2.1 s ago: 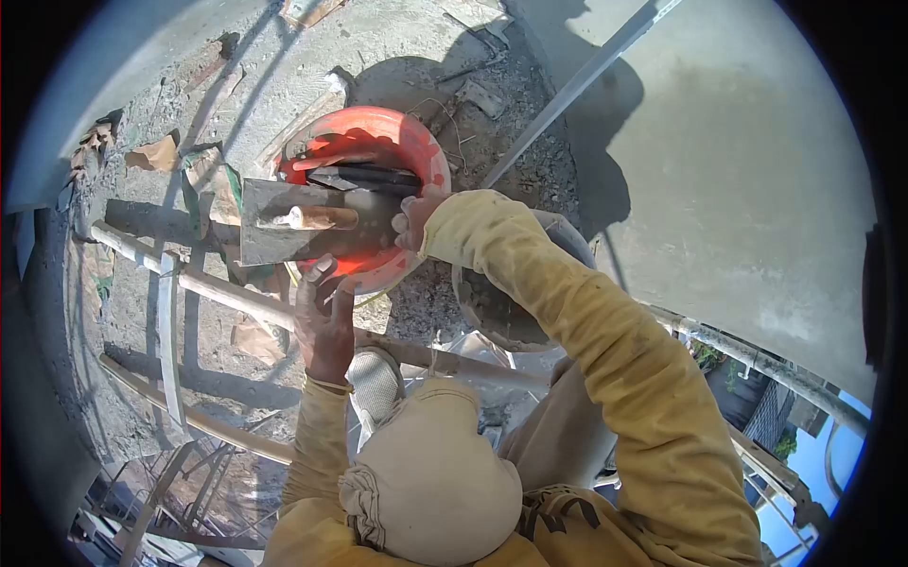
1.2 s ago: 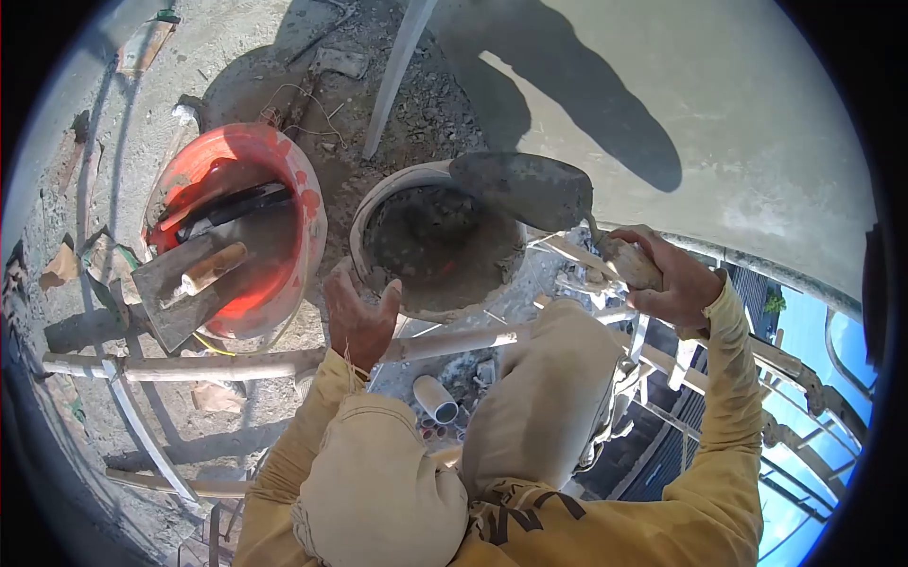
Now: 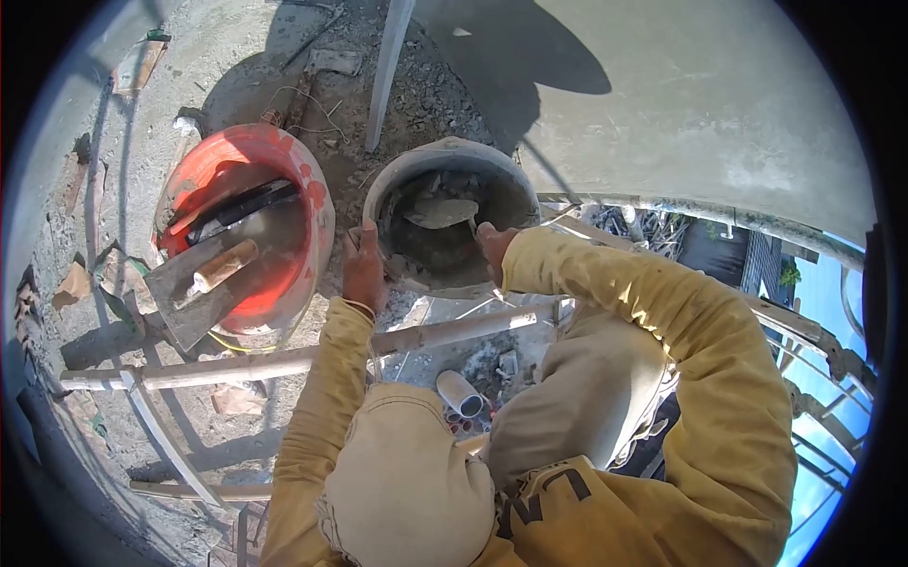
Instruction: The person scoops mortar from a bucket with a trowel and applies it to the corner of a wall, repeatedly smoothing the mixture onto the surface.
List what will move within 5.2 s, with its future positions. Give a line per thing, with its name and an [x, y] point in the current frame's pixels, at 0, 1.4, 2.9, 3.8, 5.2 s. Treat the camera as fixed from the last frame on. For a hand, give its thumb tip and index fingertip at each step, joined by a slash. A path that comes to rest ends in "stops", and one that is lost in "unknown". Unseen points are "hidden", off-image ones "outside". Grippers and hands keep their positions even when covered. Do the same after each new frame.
grey mortar bucket: [450, 218] [455, 228] [458, 233] stops
pointed trowel with wooden handle: [454, 217] [476, 210] [457, 242] [485, 213] [494, 223]
left hand: [364, 224]/[374, 228] [384, 233]/[387, 242] [388, 240]/[387, 238] [384, 237]/[383, 241] [385, 247]/[385, 249]
right hand: [492, 267]/[494, 242] [513, 212]/[523, 217] [498, 275]/[492, 270] [511, 260]/[515, 265] [548, 253]/[544, 249]

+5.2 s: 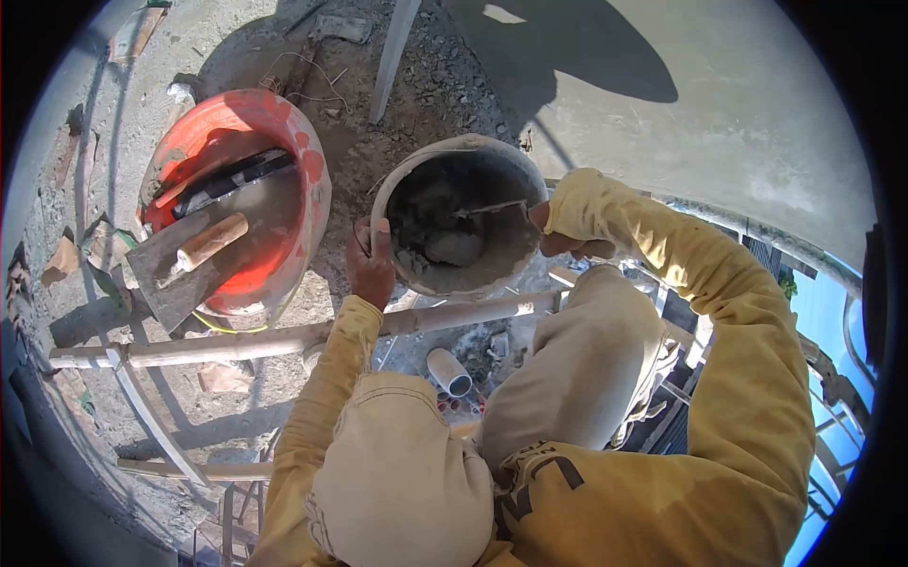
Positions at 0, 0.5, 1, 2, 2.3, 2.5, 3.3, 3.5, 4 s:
pointed trowel with wooden handle: [504, 208] [512, 210] [477, 197] [460, 224] [490, 205] [491, 235] [497, 218] [494, 240] [491, 239]
right hand: [559, 246]/[554, 241] [542, 254]/[559, 250] [515, 242]/[527, 236] [477, 264]/[496, 263] [528, 260]/[546, 245] [532, 253]/[535, 234] [524, 249]/[545, 242] [524, 253]/[533, 240] [517, 258]/[536, 256]

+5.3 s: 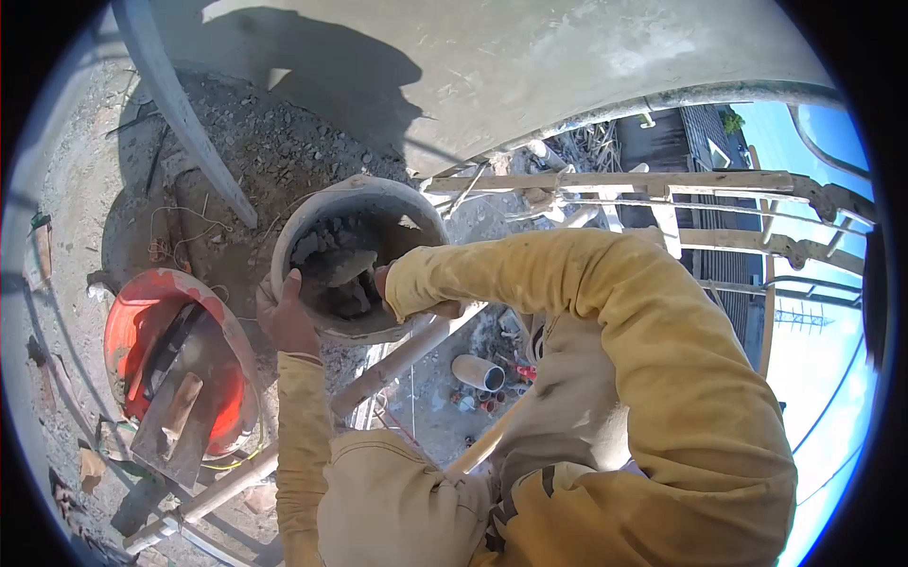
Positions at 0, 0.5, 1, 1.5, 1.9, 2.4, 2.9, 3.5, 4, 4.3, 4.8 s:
grey mortar bucket: [357, 257] [384, 250] [374, 254] [378, 249] [385, 256] [383, 247] [432, 235] [440, 233] [386, 258] [424, 250] [391, 250]
pointed trowel with wooden handle: [348, 266] [434, 249] [417, 240] [397, 260] [405, 276] [497, 213] [436, 228] [445, 204] [474, 211] [427, 226] hidden
left hand: [295, 270]/[289, 272] [311, 225]/[307, 240] [307, 232]/[301, 241] [318, 216]/[309, 229] [327, 225]/[314, 238] [335, 204]/[319, 208] [403, 202]/[381, 211] [417, 212]/[396, 239] [346, 262]/[317, 271] [380, 250]/[358, 236] [361, 249]/[333, 281]
right hand: [394, 313]/[386, 302] [474, 275]/[462, 256] [443, 268]/[443, 278] [430, 278]/[441, 280] [437, 302]/[433, 300] [519, 232]/[518, 253] [464, 264]/[460, 267] [462, 218]/[453, 226] [499, 238]/[499, 248] [447, 257]/[446, 262] [440, 284]/[434, 284]

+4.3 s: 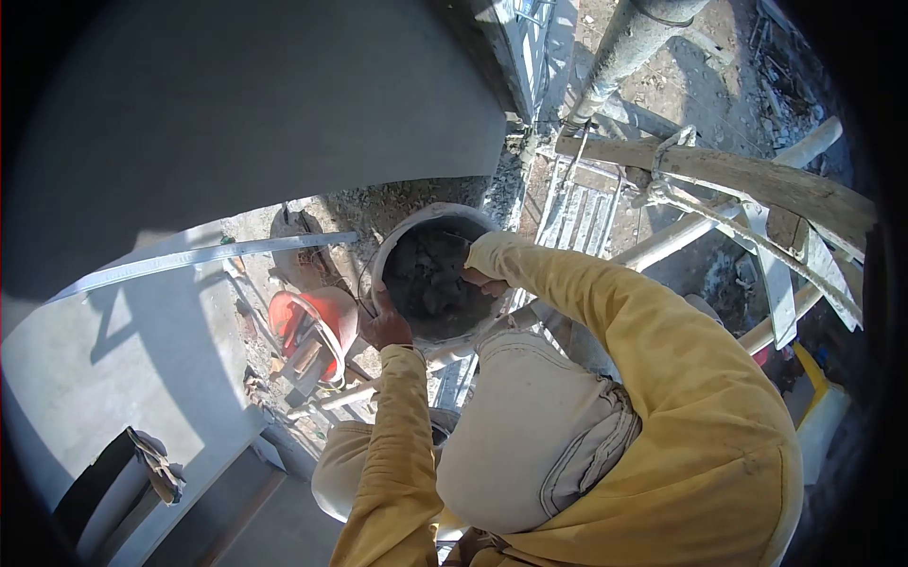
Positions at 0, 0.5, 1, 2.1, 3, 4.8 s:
grey mortar bucket: [441, 276] [428, 269] [420, 280] [418, 275] [431, 270] [429, 272]
pointed trowel with wooden handle: [454, 248] hidden hidden [431, 263] [440, 293] [450, 253]
left hand: [376, 294]/[362, 283] [364, 292]/[359, 308] [363, 296]/[349, 300] [347, 277]/[352, 289] [373, 283]/[356, 274] [362, 279]/[366, 286]
right hand: [468, 282]/[481, 280] [463, 305]/[466, 301] [480, 299]/[486, 303] [453, 303]/[452, 302] [473, 309]/[477, 303] [475, 303]/[475, 294]

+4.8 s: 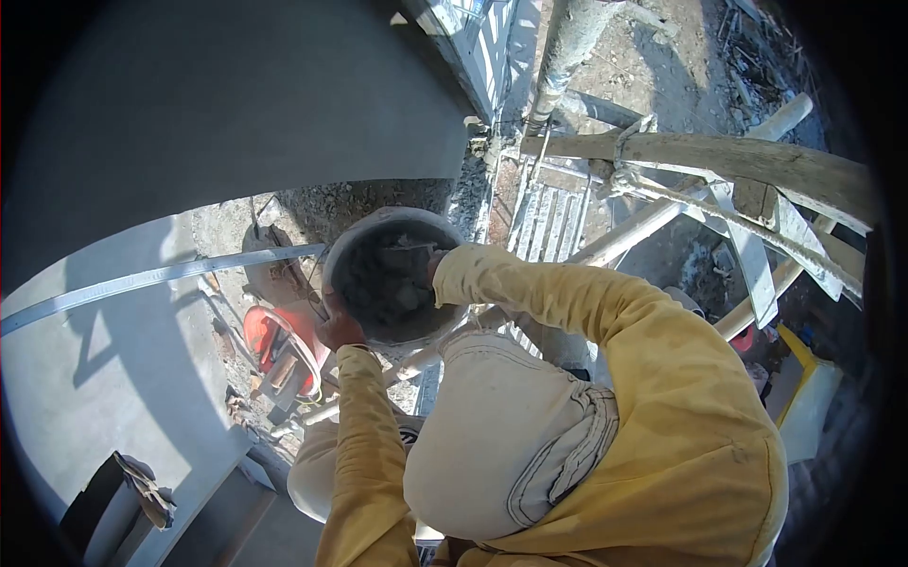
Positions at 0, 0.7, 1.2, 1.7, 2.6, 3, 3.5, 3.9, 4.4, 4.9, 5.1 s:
pointed trowel with wooden handle: [414, 257] [410, 303] [417, 247] [399, 288] [389, 304] [392, 287] [402, 273] [400, 254] [406, 258] [420, 260] [415, 286]
left hand: [329, 288]/[334, 296] [323, 293]/[331, 295] [333, 307]/[314, 285] [341, 295]/[331, 304] [317, 290]/[329, 299] [314, 299]/[330, 308] [322, 297]/[330, 306] [335, 296]/[329, 299] [338, 298]/[327, 296] [334, 294]/[323, 289] [330, 297]/[321, 288]
right hand: [442, 305]/[442, 296] [429, 316]/[435, 311] [442, 283]/[442, 274] [434, 299]/[436, 297] [411, 338]/[428, 342] [429, 325]/[436, 320] [429, 303]/[443, 296] [433, 301]/[436, 301] [434, 292]/[439, 295] [465, 265]/[463, 271] [422, 297]/[422, 303]

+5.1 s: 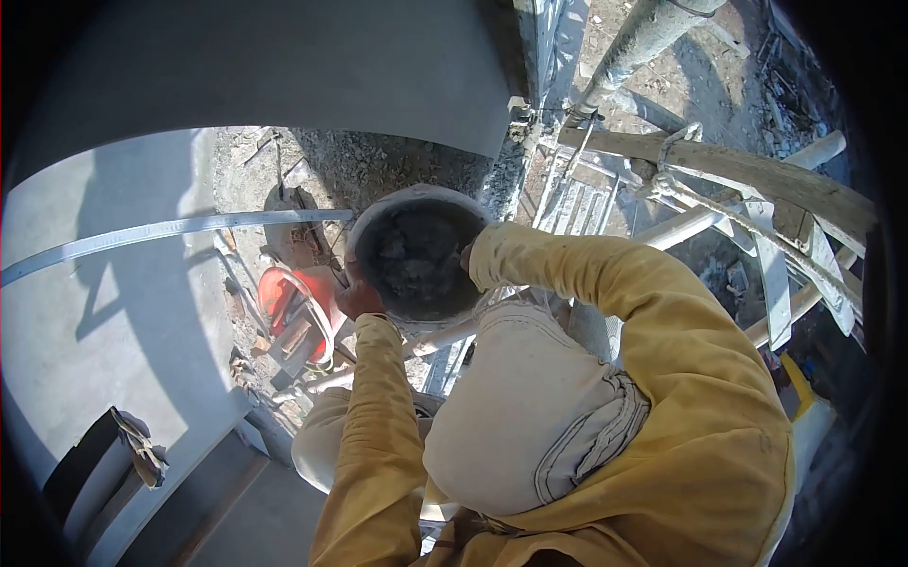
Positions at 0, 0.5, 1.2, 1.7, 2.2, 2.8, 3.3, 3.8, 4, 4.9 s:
grey mortar bucket: [423, 257] [418, 255] [420, 247] [425, 255] [425, 250] [417, 259] [415, 259] [424, 264] [415, 271] [407, 268]
pointed trowel with wooden handle: [450, 261] [444, 255] [458, 265] [443, 279] [436, 260] [476, 230] [539, 196] [461, 239] [457, 259] [419, 277]
left hand: [356, 263]/[348, 254] [347, 244]/[355, 263] [347, 232]/[357, 253] [356, 234]/[356, 256] [354, 233]/[354, 255] [344, 244]/[335, 258] [343, 245]/[341, 263] [362, 244]/[347, 255] [353, 253]/[346, 266] [348, 254]/[348, 270]
right hand: [456, 273]/[455, 278] [471, 284]/[488, 284] [481, 254]/[486, 250] [474, 282]/[474, 275] [476, 281]/[471, 272] [507, 208]/[509, 189] [579, 213]/[579, 204] [471, 281]/[482, 268] [478, 290]/[491, 280] [440, 304]/[455, 299]

